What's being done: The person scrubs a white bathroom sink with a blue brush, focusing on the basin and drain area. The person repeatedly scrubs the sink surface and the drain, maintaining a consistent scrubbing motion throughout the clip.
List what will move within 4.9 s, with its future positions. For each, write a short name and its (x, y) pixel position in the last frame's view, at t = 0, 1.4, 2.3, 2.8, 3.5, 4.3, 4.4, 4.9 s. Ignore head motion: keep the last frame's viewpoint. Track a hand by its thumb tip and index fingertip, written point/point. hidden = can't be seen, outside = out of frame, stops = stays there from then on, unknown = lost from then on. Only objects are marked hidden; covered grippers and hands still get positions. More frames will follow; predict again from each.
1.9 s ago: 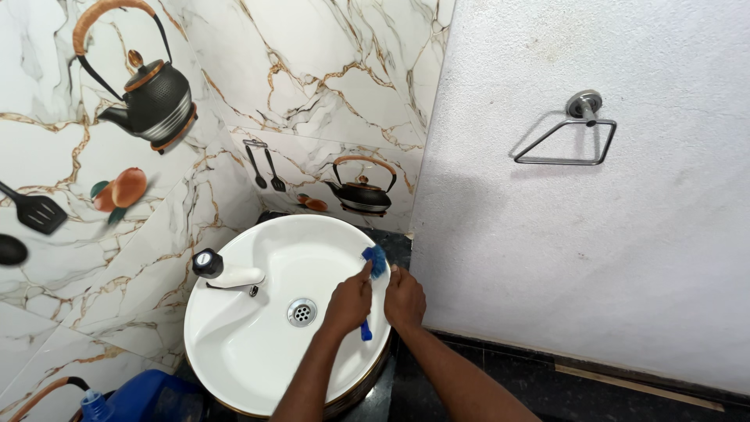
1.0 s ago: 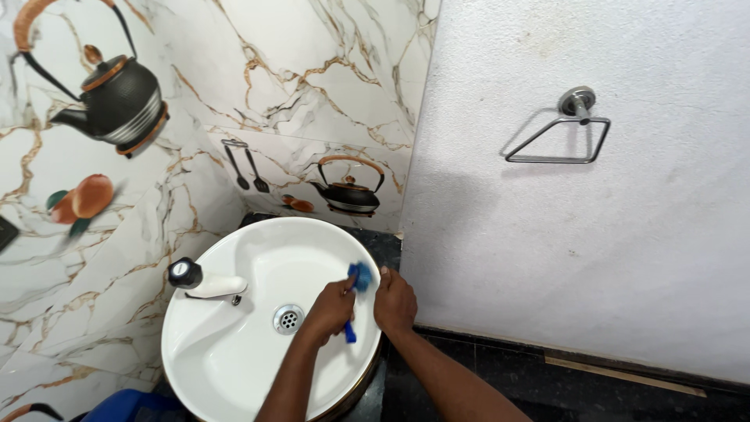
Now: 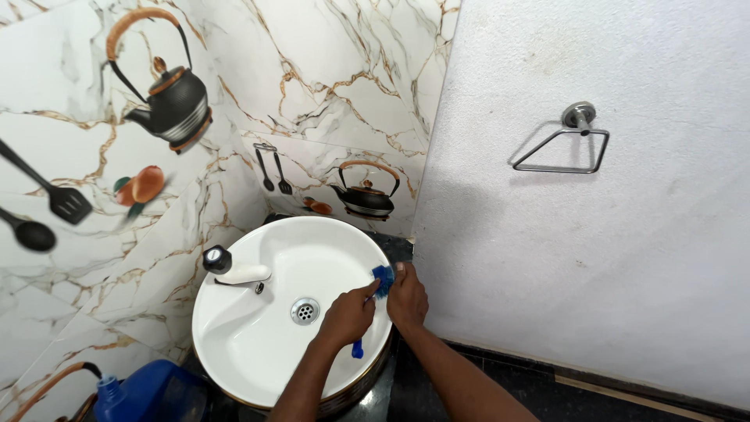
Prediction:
blue scrub brush: (371, 306) (380, 280) (391, 287) (398, 304) (398, 264) (381, 287) (382, 261) (376, 278)
left hand: (372, 302)/(378, 282) (323, 353)/(305, 327) (319, 349)/(301, 330) stops
right hand: (400, 267)/(396, 272) (365, 283)/(366, 280) (386, 291)/(382, 288) (392, 312)/(392, 306) (393, 266)/(395, 267) (366, 294)/(367, 291) (371, 275)/(372, 277) (364, 280)/(365, 278)

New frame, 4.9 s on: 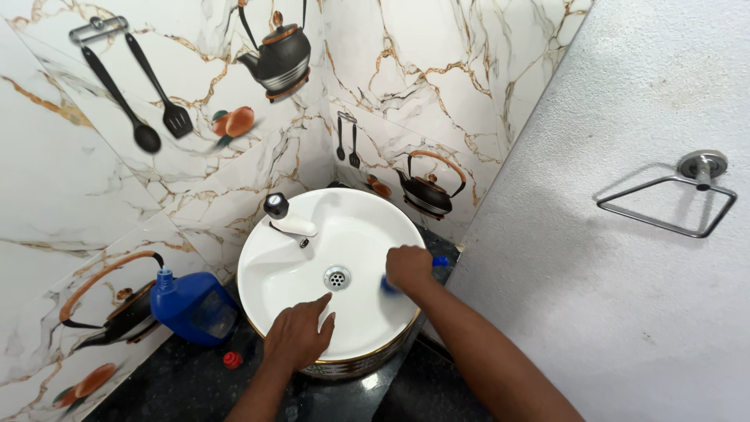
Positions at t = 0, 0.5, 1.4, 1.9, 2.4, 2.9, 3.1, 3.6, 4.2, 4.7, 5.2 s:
blue scrub brush: (410, 274) (407, 273) (386, 318) (406, 321) (398, 331) (358, 309) (345, 305) (332, 330) (361, 293) (372, 289) (376, 287)
left hand: (331, 316)/(326, 296) (330, 317)/(326, 298) (328, 316)/(327, 301) (329, 314)/(328, 298) (337, 329)/(332, 310) (367, 340)/(349, 296) (320, 324)/(314, 298) (280, 345)/(237, 313) (309, 357)/(237, 320) (314, 357)/(247, 332) (316, 357)/(250, 333)
right hand: (398, 272)/(400, 270) (397, 272)/(398, 270) (372, 325)/(381, 315) (394, 324)/(397, 317) (393, 331)/(390, 323) (365, 311)/(373, 299) (353, 309)/(349, 305) (334, 331)/(334, 324) (364, 297)/(361, 287) (373, 295)/(371, 283) (376, 292)/(374, 280)

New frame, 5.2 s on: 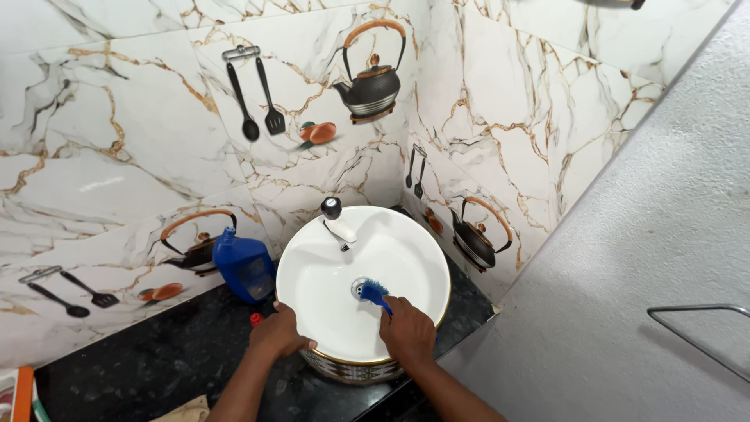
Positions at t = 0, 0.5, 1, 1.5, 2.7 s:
blue scrub brush: (386, 305) (384, 305) (383, 303) (382, 306) (360, 320)
left hand: (314, 345)/(272, 300) (314, 342)/(273, 297) (314, 339)/(274, 294) (313, 342)/(271, 297) (302, 343)/(288, 340)
right hand: (383, 309)/(387, 299) (383, 309)/(387, 299) (381, 307)/(385, 299) (379, 309)/(383, 300) (361, 323)/(359, 314)

